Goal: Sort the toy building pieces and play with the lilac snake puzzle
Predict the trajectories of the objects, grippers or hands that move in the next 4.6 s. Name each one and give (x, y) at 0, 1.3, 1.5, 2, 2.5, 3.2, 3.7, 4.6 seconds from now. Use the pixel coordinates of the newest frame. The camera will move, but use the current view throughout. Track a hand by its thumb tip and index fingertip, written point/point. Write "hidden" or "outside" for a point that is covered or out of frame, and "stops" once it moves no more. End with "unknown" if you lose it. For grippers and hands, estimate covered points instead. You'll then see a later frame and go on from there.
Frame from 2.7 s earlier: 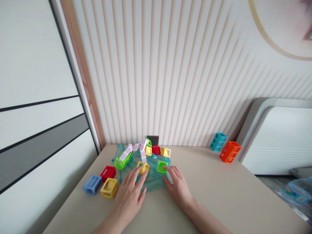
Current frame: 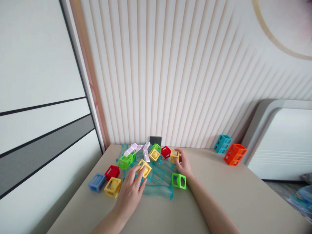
yellow cube block: (144, 169) (147, 172) (148, 174) (149, 175) (150, 178) (148, 176) (152, 168) (156, 187)
yellow cube block: (175, 156) (171, 158) (171, 158) (180, 153) (175, 155) (187, 173) (183, 166) (173, 190)
left hand: (144, 178)/(145, 168) (141, 178)/(148, 172) (141, 179)/(148, 173) (143, 181)/(150, 174) (143, 182)/(151, 177) (145, 180)/(150, 171) (153, 173)/(151, 163) (157, 190)/(158, 184)
right hand: (175, 157)/(174, 151) (171, 160)/(169, 150) (170, 160)/(170, 152) (176, 154)/(179, 149) (172, 157)/(174, 149) (185, 173)/(185, 164) (178, 167)/(181, 160) (174, 180)/(166, 175)

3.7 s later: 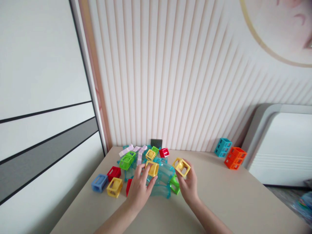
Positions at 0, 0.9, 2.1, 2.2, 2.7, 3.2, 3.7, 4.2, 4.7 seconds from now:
yellow cube block: (152, 169) (156, 188) (161, 182) (162, 181) (162, 181) (161, 181) (162, 184) (163, 184) (162, 187)
yellow cube block: (182, 168) (171, 191) (161, 200) (162, 199) (159, 200) (158, 199) (161, 204) (163, 204) (163, 209)
left hand: (153, 175)/(151, 165) (157, 191)/(158, 185) (152, 186)/(153, 175) (153, 186)/(152, 181) (153, 187)/(158, 185) (153, 187)/(157, 186) (152, 194)/(157, 188) (155, 157)/(149, 150) (154, 154)/(153, 152)
right hand: (177, 169)/(180, 162) (173, 181)/(166, 177) (167, 187)/(156, 187) (168, 185)/(157, 187) (167, 187)/(157, 187) (165, 190)/(155, 188) (169, 191)/(160, 188) (171, 191)/(158, 187) (170, 196)/(157, 193)

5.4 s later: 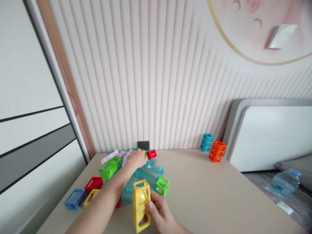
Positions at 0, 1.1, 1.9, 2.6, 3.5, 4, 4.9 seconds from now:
yellow cube block: (141, 194) (138, 196) (135, 199) (149, 183) (146, 184) stops
yellow cube block: (142, 218) (140, 220) (138, 224) (148, 203) (146, 204) (142, 204) (141, 206)
yellow cube block: hidden (135, 153) (134, 150) (129, 165) (128, 188) (126, 185) (126, 186)
left hand: (145, 156)/(143, 156) (135, 147)/(134, 144) (137, 146)/(135, 144) (134, 165)/(129, 156) (126, 190)/(129, 176) (133, 189)/(131, 170) (136, 189)/(135, 178)
right hand: (149, 203)/(137, 202) (143, 207)/(135, 195) (143, 211)/(135, 197) (153, 194)/(147, 182) (148, 191)/(143, 190) (147, 196)/(144, 184) (144, 201)/(144, 187)

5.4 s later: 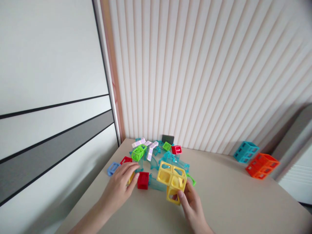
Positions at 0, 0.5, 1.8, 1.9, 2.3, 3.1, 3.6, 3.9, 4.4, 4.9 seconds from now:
yellow cube block: (178, 179) (177, 179) (175, 178) (175, 179) (176, 178) (194, 171) (193, 172) (196, 171) (192, 170) (191, 174)
yellow cube block: (174, 194) (173, 195) (172, 196) (172, 196) (173, 195) (184, 180) (185, 183) (192, 185) (190, 184) (190, 190)
yellow cube block: (165, 173) (164, 173) (162, 174) (162, 174) (163, 173) (185, 159) (182, 161) (185, 162) (180, 164) (178, 168)
yellow cube block: (131, 178) (128, 180) (132, 185) (134, 186) (134, 181) (173, 169) (174, 171) (181, 176) (180, 179) (178, 186)
left hand: (136, 175)/(140, 168) (127, 187)/(128, 184) (125, 192)/(138, 182) (126, 192)/(141, 179) (128, 184)/(146, 170) (170, 169)/(172, 157) (172, 178)/(171, 166) (174, 185)/(174, 171) (174, 182)/(176, 174) (178, 193)/(169, 164)
right hand: (179, 190)/(175, 180) (178, 189)/(175, 180) (177, 190)/(174, 179) (177, 190)/(174, 180) (178, 190)/(174, 178) (193, 177)/(187, 172) (192, 179)/(186, 174) (197, 177)/(189, 180) (194, 176)/(185, 178) (193, 181)/(185, 175)

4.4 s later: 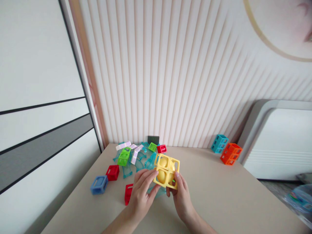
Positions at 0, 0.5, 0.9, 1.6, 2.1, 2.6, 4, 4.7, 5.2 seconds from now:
yellow cube block: (174, 166) (172, 170) (173, 170) (170, 175) (170, 182) (166, 172) (162, 168) (166, 171) (167, 173)
yellow cube block: (172, 181) (171, 187) (169, 186) (167, 192) (166, 197) (164, 189) (161, 195) (165, 187) (165, 190)
yellow cube block: (162, 162) (160, 167) (161, 166) (156, 172) (154, 179) (154, 169) (160, 180) (154, 170) (154, 171)
yellow cube block: (161, 177) (158, 185) (157, 181) (153, 188) (151, 194) (151, 185) (157, 197) (152, 187) (152, 188)
left hand: (156, 181)/(158, 172) (159, 192)/(151, 164) (158, 189)/(154, 162) (160, 184)/(155, 167) (161, 193)/(153, 172) (155, 176)/(154, 167) (156, 190)/(156, 170) (148, 171)/(153, 164) (156, 175)/(159, 169)
right hand: (175, 172)/(168, 175) (174, 177)/(168, 172) (174, 177)/(169, 171) (169, 187)/(167, 175) (168, 197)/(170, 177) (168, 182)/(162, 175) (166, 194)/(169, 166) (164, 182)/(165, 169) (170, 184)/(169, 171)

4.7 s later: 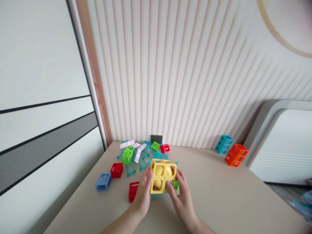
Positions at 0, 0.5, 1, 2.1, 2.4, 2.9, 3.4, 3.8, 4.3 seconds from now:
yellow cube block: (170, 170) (171, 172) (171, 172) (170, 171) (175, 168) (174, 165) (210, 145) stops
yellow cube block: (169, 186) (169, 189) (170, 189) (169, 188) (176, 181) (173, 176) (210, 153) (210, 151) (209, 149)
yellow cube block: (158, 169) (158, 170) (158, 170) (157, 171) (163, 172) (166, 176) (203, 145) stops
yellow cube block: (156, 185) (156, 186) (157, 187) (157, 187) (164, 186) (162, 183) (201, 152) (202, 150) (201, 149)
left hand: (153, 170)/(156, 163) (160, 174)/(163, 168) (161, 176)/(162, 168) (165, 180)/(161, 166) (161, 182)/(160, 163) (164, 187)/(160, 167) (170, 202)/(181, 195) (169, 202)/(181, 203) (170, 202)/(180, 206)
right hand: (168, 181)/(169, 168) (174, 183)/(173, 170) (172, 182)/(171, 171) (175, 180)/(173, 172) (181, 175)/(180, 166) (165, 188)/(184, 163) (200, 148)/(220, 145) (200, 147)/(217, 146) (199, 145)/(215, 145)

